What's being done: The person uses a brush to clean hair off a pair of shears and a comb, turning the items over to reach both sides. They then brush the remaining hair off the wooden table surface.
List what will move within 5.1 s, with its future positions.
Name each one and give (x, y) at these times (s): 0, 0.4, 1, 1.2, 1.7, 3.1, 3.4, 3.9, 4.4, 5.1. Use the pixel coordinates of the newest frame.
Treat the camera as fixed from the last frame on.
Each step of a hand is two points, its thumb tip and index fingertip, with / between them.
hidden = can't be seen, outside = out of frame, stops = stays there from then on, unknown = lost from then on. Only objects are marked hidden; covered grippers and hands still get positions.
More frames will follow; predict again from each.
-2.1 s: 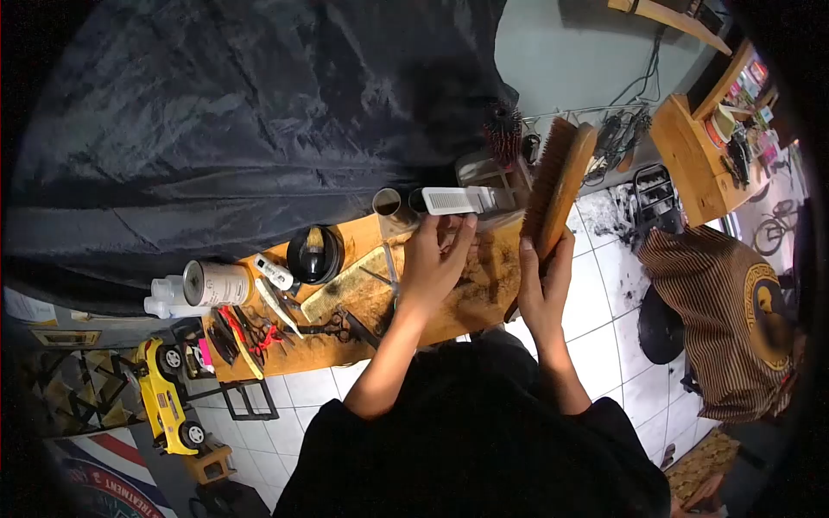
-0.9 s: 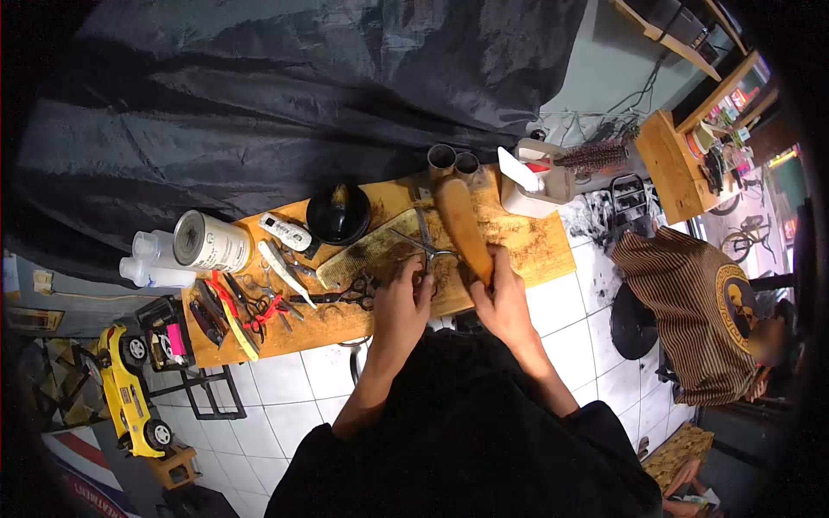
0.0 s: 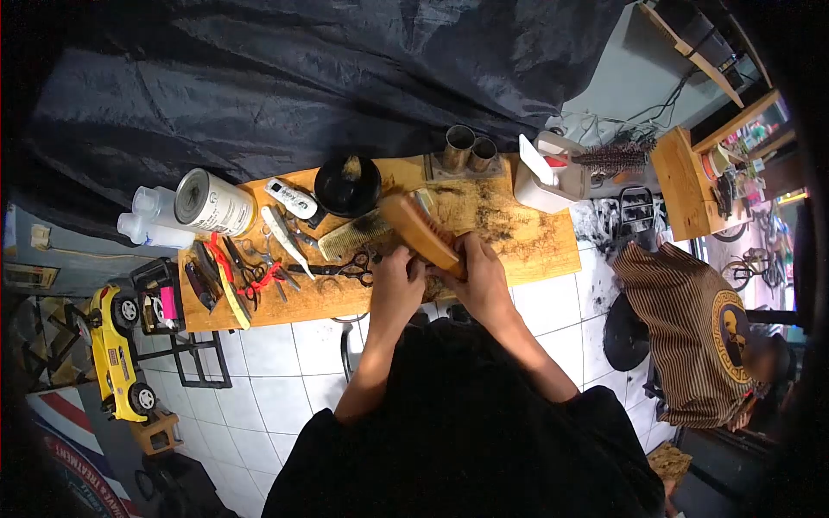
wooden bristle brush: (425, 237) (410, 233) (401, 195) (419, 196) (389, 330) (396, 314) (464, 208) (476, 205) (464, 207) (412, 277)
silver thinning shears: (417, 263) (397, 263) (421, 264) (416, 259) (404, 259) (404, 257) (382, 262) (394, 274) (396, 276) (397, 268)
left hand: (419, 254)/(419, 252) (401, 263)/(398, 250) (396, 238)/(425, 222) (384, 240)/(420, 226) (378, 248)/(420, 244) (401, 284)/(413, 253) (369, 256)/(393, 246) (374, 262)/(414, 255) (376, 262)/(420, 263) (380, 257)/(419, 252)
right hand: (444, 270)/(459, 245) (438, 260)/(450, 226) (421, 248)/(434, 218) (431, 252)/(448, 208) (423, 355)/(412, 309) (437, 329)/(437, 291) (462, 261)/(482, 225) (479, 255)/(497, 228) (468, 266)/(487, 239) (448, 319)/(456, 281)

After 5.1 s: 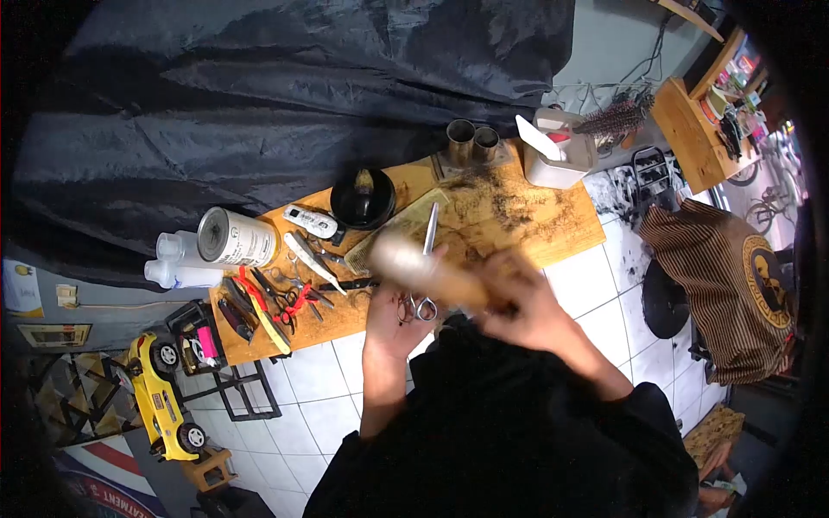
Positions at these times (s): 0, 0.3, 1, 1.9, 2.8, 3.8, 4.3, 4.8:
wooden bristle brush: (438, 275) (442, 258) (495, 203) (426, 340) (438, 293) (410, 315) (421, 333) (463, 346)
silver thinning shears: (424, 269) (418, 272) (415, 278) (427, 257) (430, 262) (392, 294) (419, 296) (462, 276)
left hand: (404, 261)/(442, 250) (400, 266)/(439, 252) (400, 272)/(429, 268) (419, 251)/(426, 237) (411, 261)/(440, 245) (369, 296)/(402, 286) (382, 280)/(428, 285) (441, 273)/(471, 264)
right hand: (480, 310)/(482, 271) (481, 295)/(487, 258) (508, 253)/(521, 219) (469, 351)/(466, 311) (479, 319)/(481, 281) (447, 340)/(457, 309) (458, 356)/(466, 324) (507, 353)/(510, 318)

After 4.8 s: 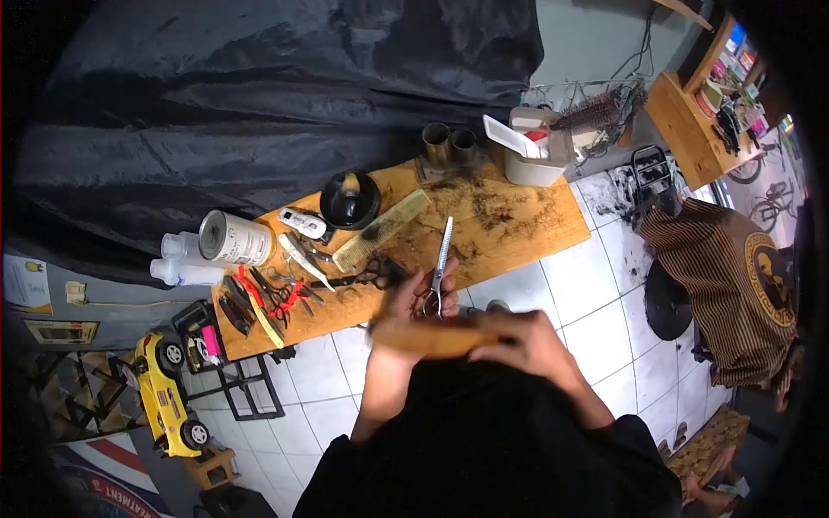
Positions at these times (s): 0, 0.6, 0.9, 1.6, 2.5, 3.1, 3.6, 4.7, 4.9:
wooden bristle brush: (438, 339) (524, 325) (570, 261) (546, 344) (559, 277) (560, 316) (559, 315) stops
silver thinning shears: (438, 272) (502, 283) (521, 282) (540, 283) (518, 291) (539, 279) (544, 284) (520, 279) (546, 285)
left hand: (417, 269)/(448, 260) (490, 280)/(510, 272) (517, 276)/(534, 269) (519, 269)/(553, 267) (508, 278)/(536, 266) (519, 265)/(531, 256) (523, 272)/(552, 268) (519, 282)/(527, 274) (529, 286)/(543, 275)
right hand: (481, 347)/(484, 313) (560, 342)/(559, 310) (590, 305)/(593, 281) (580, 352)/(579, 316) (585, 309)/(584, 283) (581, 343)/(583, 311) (586, 335)/(587, 305) (588, 333)/(586, 307) (576, 336)/(576, 304)

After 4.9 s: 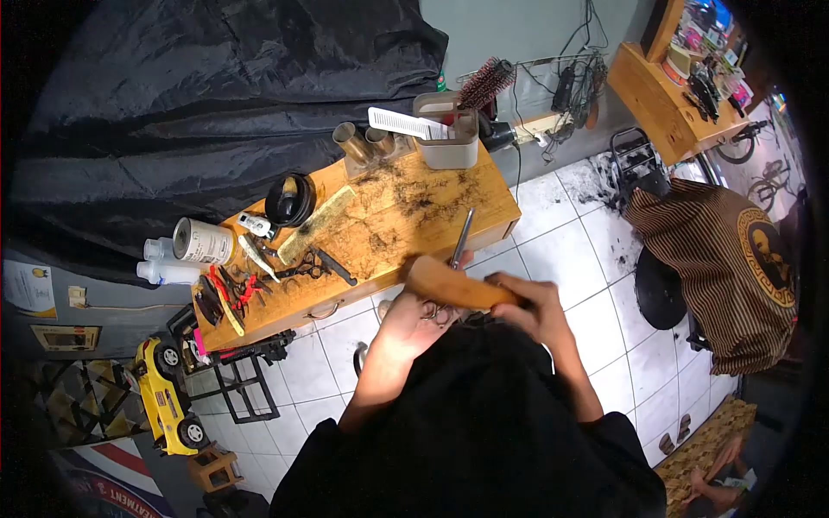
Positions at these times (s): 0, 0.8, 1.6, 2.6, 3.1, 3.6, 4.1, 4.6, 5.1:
wooden bristle brush: (465, 289) (509, 207) (368, 296) (331, 246) (315, 211) (308, 298) (297, 311) (289, 312) (282, 328)
silver thinning shears: (455, 264) (447, 278) (349, 299) (299, 281) (305, 310) (295, 281) (282, 271) stops
left hand: (432, 265)/(454, 255) (449, 287)/(454, 271) (344, 307)/(346, 286) (295, 291)/(305, 273) (292, 321)/(308, 306) (285, 292)/(299, 280) (274, 282)/(287, 271) (278, 284)/(289, 274) (270, 281)/(285, 268)
right hand: (487, 317)/(491, 283) (522, 264)/(532, 237) (407, 309)/(407, 279) (328, 304)/(337, 276) (315, 274)/(325, 252) (332, 321)/(322, 287) (320, 322)/(315, 295) (313, 328)/(309, 303) (310, 336)/(306, 309)

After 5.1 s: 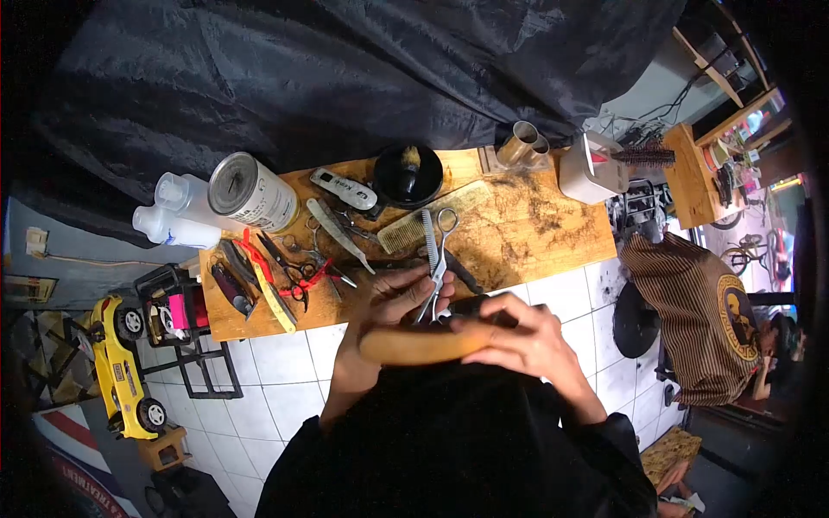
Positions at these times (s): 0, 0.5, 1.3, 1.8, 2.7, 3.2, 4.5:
wooden bristle brush: (427, 344) (426, 354) (523, 223) (513, 235) (523, 229) (518, 237) (499, 274)
silver thinning shears: (438, 269) (441, 270) (450, 285) (454, 288) (455, 290) (458, 292) (460, 300)
left hand: (423, 283)/(436, 267) (435, 289)/(441, 270) (441, 293)/(453, 279) (445, 294)/(454, 282) (445, 301)/(456, 287) (450, 301)/(461, 286) (454, 295)/(464, 284)
right hand: (476, 356)/(476, 325) (478, 359)/(475, 328) (529, 281)/(546, 243) (526, 292)/(540, 250) (536, 286)/(548, 251) (530, 290)/(544, 260) (519, 316)/(530, 277)

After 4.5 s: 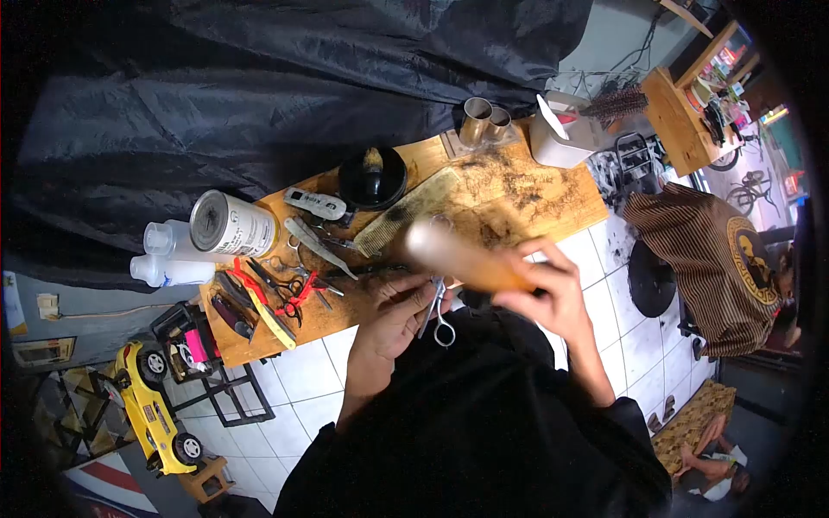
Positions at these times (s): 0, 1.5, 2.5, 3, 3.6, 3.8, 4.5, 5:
wooden bristle brush: (469, 260) (492, 215) (489, 223) (487, 227) (510, 205) (453, 300) (478, 244) (461, 319)
silver thinning shears: (438, 293) (443, 276) (439, 274) (437, 275) (438, 274) (439, 266) (436, 279) (406, 254)
left hand: (429, 288)/(440, 275) (439, 286)/(448, 256) (433, 286)/(441, 254) (430, 279)/(436, 254) (427, 283)/(437, 259) (424, 273)/(437, 253) (422, 283)/(434, 268) (398, 267)/(408, 246)
right hand: (498, 300)/(502, 257) (511, 265)/(520, 227) (510, 272)/(520, 232) (510, 275)/(518, 236) (523, 260)/(535, 225) (496, 317)/(496, 279) (504, 287)/(511, 252) (499, 337)/(492, 301)

